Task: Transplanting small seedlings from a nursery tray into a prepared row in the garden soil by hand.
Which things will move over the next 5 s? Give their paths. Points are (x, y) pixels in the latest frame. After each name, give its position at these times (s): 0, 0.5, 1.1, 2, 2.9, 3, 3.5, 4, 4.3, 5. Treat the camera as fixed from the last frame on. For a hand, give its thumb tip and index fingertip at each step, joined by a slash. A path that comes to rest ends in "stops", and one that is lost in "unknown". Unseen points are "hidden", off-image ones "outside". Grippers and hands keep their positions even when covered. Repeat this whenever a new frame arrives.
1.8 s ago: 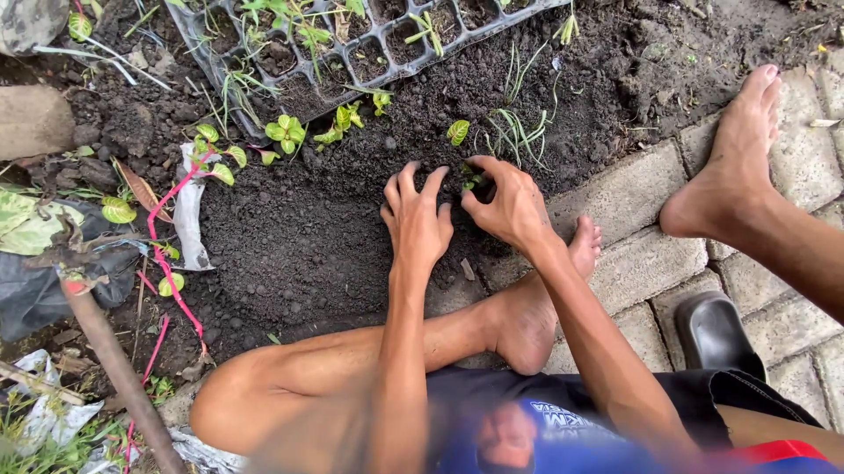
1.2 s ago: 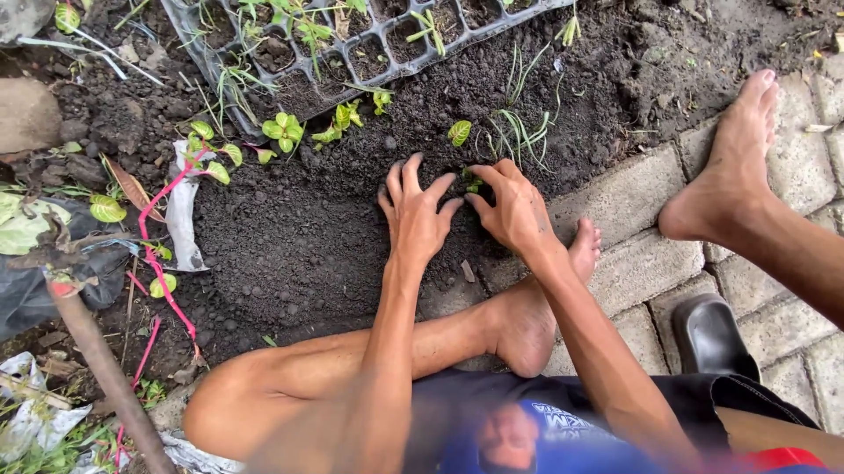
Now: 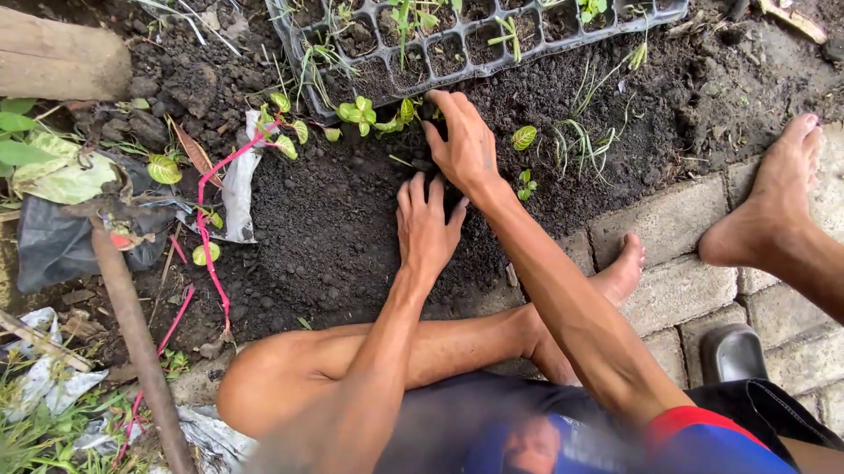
yellow-green seedling with curled leaves: (443, 95) (443, 95) (443, 95) (443, 95) (443, 95) (444, 97) (447, 110) (450, 123) (495, 135) (483, 141)
left hand: (462, 207)/(440, 180) (494, 218)/(460, 181) (474, 208)/(459, 189) (409, 189)/(405, 181) (496, 270)/(446, 199) (497, 268)/(454, 198) (501, 289)/(480, 210) (552, 279)/(515, 201) (495, 219)/(467, 171) (452, 199)/(442, 175)
right hand: (432, 127)/(431, 96) (483, 177)/(482, 162) (470, 104)/(465, 105) (462, 176)/(468, 169) (438, 102)/(441, 92) (435, 102)/(445, 108) (435, 118)/(440, 105) (446, 128)/(449, 119) (485, 147)/(481, 114) (491, 147)/(478, 150)

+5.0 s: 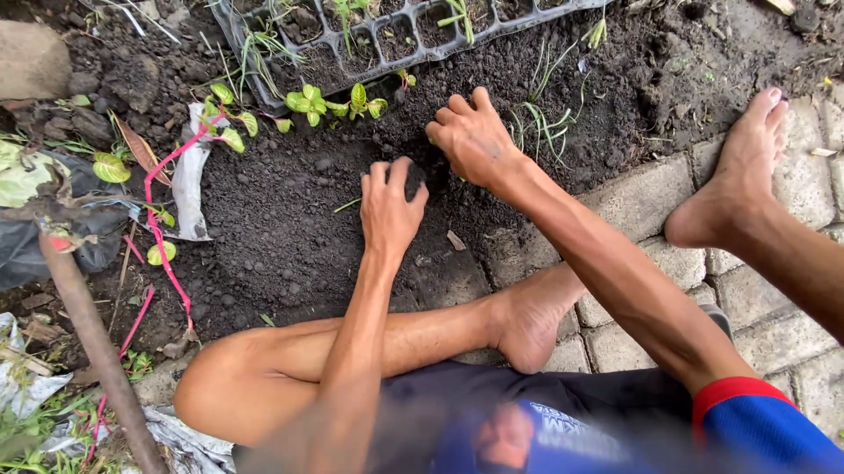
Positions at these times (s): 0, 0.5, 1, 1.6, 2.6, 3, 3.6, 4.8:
tiny green seedling: (406, 79) (406, 79) (406, 79) (388, 82) (438, 191) (452, 190) stops
left hand: (421, 189)/(409, 165) (439, 163)/(419, 130) (441, 165)/(429, 144) (459, 231)/(406, 188) (432, 210)/(425, 193) (420, 208)/(417, 179) (428, 199)/(431, 165) (452, 205)/(453, 177)
right hand: (455, 133)/(443, 137) (460, 142)/(445, 139) (465, 142)/(454, 141) (402, 104)/(408, 100) (457, 201)/(449, 183) (465, 194)/(456, 177) (471, 204)/(462, 185) (480, 206)/(469, 170)

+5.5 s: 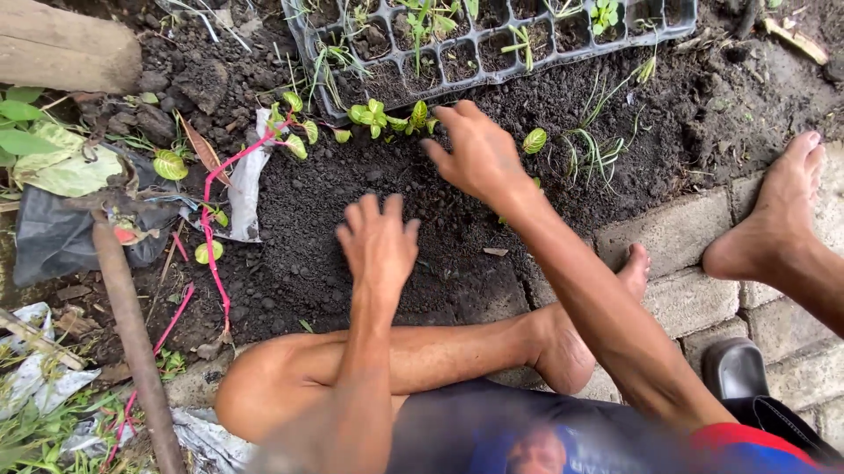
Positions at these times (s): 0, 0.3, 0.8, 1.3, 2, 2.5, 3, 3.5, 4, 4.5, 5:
seedling with long veined leaves: (418, 120) (404, 122) (449, 168) (456, 182) (450, 164) (454, 168) stops
leafy green rosette seedling: (369, 116) (369, 116) (369, 116) (369, 116) (369, 116) (369, 116) (376, 144) (482, 219) (483, 223) (473, 226) (462, 217)
left hand: (414, 224)/(399, 202) (380, 217)/(313, 205) (469, 214)/(439, 174) (455, 200)/(432, 157) (466, 196)/(444, 153) (453, 229)/(425, 186) (443, 267)/(377, 225) (441, 326)/(420, 237) (444, 225)/(422, 184) (451, 240)/(450, 220) (445, 224)/(424, 204)
right hand: (433, 146)/(439, 117) (425, 122)/(422, 122) (469, 176)/(467, 170) (474, 180)/(470, 174) (459, 176)/(455, 164) (398, 146)/(404, 132) (375, 163)/(379, 158) (480, 236)/(481, 212) (486, 235)/(489, 211) (477, 237)/(473, 216) (465, 230)/(465, 208)

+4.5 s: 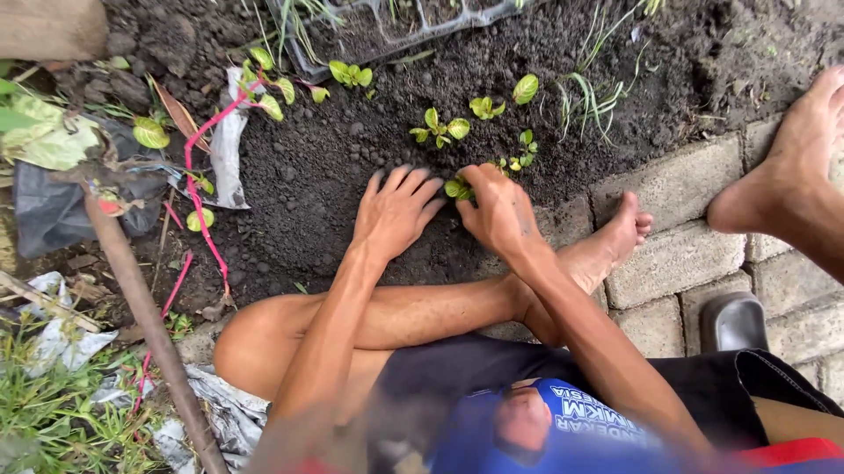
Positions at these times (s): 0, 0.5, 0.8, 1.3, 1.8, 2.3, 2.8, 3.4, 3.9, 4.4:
leafy green rosette seedling: (459, 188) (450, 179) (452, 178) (442, 175) (442, 175) (451, 177) stops
small broad-leaved green seedling: (350, 74) (350, 74) (350, 74) (350, 74) (350, 74) (350, 74) (350, 74) (366, 78) (390, 140) (394, 134)
left hand: (438, 203)/(437, 182) (431, 187)/(411, 166) (425, 184)/(421, 171) (401, 175)/(400, 166) (435, 209)/(427, 163) (439, 202)/(439, 163) (392, 185)/(392, 162) (371, 157)/(369, 132) (420, 195)/(408, 169) (408, 185)/(384, 137)
right hand: (464, 200)/(460, 178) (454, 193)/(453, 170) (454, 190)/(455, 166) (461, 192)/(449, 156) (456, 201)/(454, 167) (455, 206)/(454, 156) (418, 153)/(419, 127) (370, 98)/(365, 85) (405, 140)/(406, 136) (410, 147)/(410, 138)

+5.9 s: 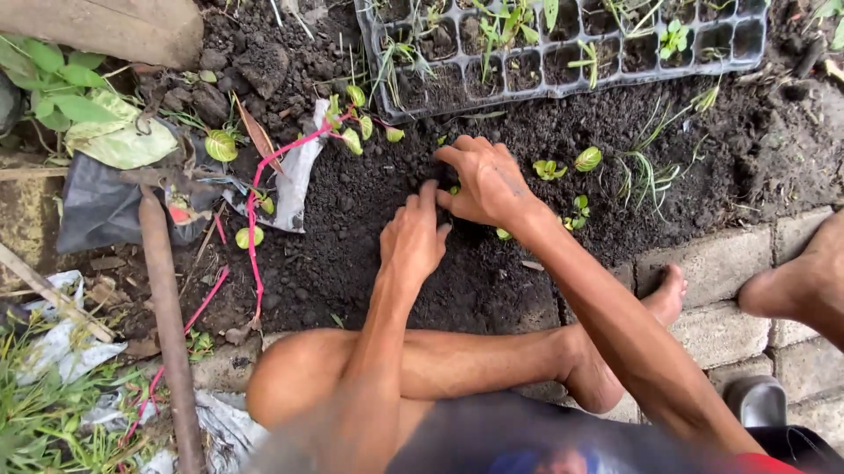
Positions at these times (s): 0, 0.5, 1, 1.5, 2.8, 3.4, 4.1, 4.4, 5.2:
small broad-leaved green seedling: (452, 190) (458, 189) (463, 188) stops
single-leaf pale green seedling: (394, 134) (398, 143) (400, 138) (497, 239) (470, 237) (476, 243) (480, 229) (479, 222) (487, 235)
left hand: (444, 226)/(431, 188) (422, 226)/(402, 198) (408, 224)/(390, 198) (425, 247)/(443, 214) (443, 247)/(434, 209) (458, 247)/(469, 213) (464, 246)/(473, 221) (465, 244)/(470, 218) (458, 231)/(463, 214)
right hand: (438, 197)/(442, 164) (407, 138)/(413, 143) (404, 145)/(409, 140) (489, 242)/(493, 245) (478, 244)/(467, 217) (481, 248)/(474, 219) (484, 244)/(477, 218) (477, 241)/(478, 219) (496, 235)/(491, 213)

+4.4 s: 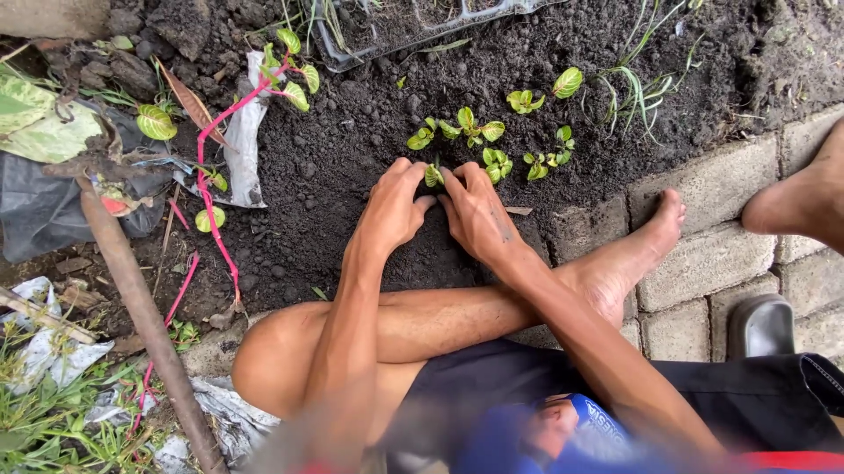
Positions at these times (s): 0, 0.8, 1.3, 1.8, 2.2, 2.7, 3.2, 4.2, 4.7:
small broad-leaved green seedling: (422, 136) (422, 136) (429, 163) (440, 163) (446, 151) (392, 86) stops
single-leaf pale green seedling: (433, 175) (437, 190) (437, 190) (437, 190) (437, 190) (437, 190) (453, 205) (452, 157) (401, 50)
left hand: (429, 202)/(430, 172) (418, 189)/(422, 168) (410, 166)/(407, 150) (422, 181)/(419, 142) (430, 182)/(429, 161) (425, 202)/(434, 173) (430, 215)/(438, 193) (425, 205)/(435, 180) (441, 218)/(456, 192)
right hand: (443, 196)/(440, 172) (459, 187)/(451, 163) (449, 175)/(441, 147) (456, 170)/(450, 150) (459, 161)/(460, 142) (475, 175)/(465, 145) (468, 213)/(458, 187) (458, 176)/(449, 175) (456, 93)/(453, 45)

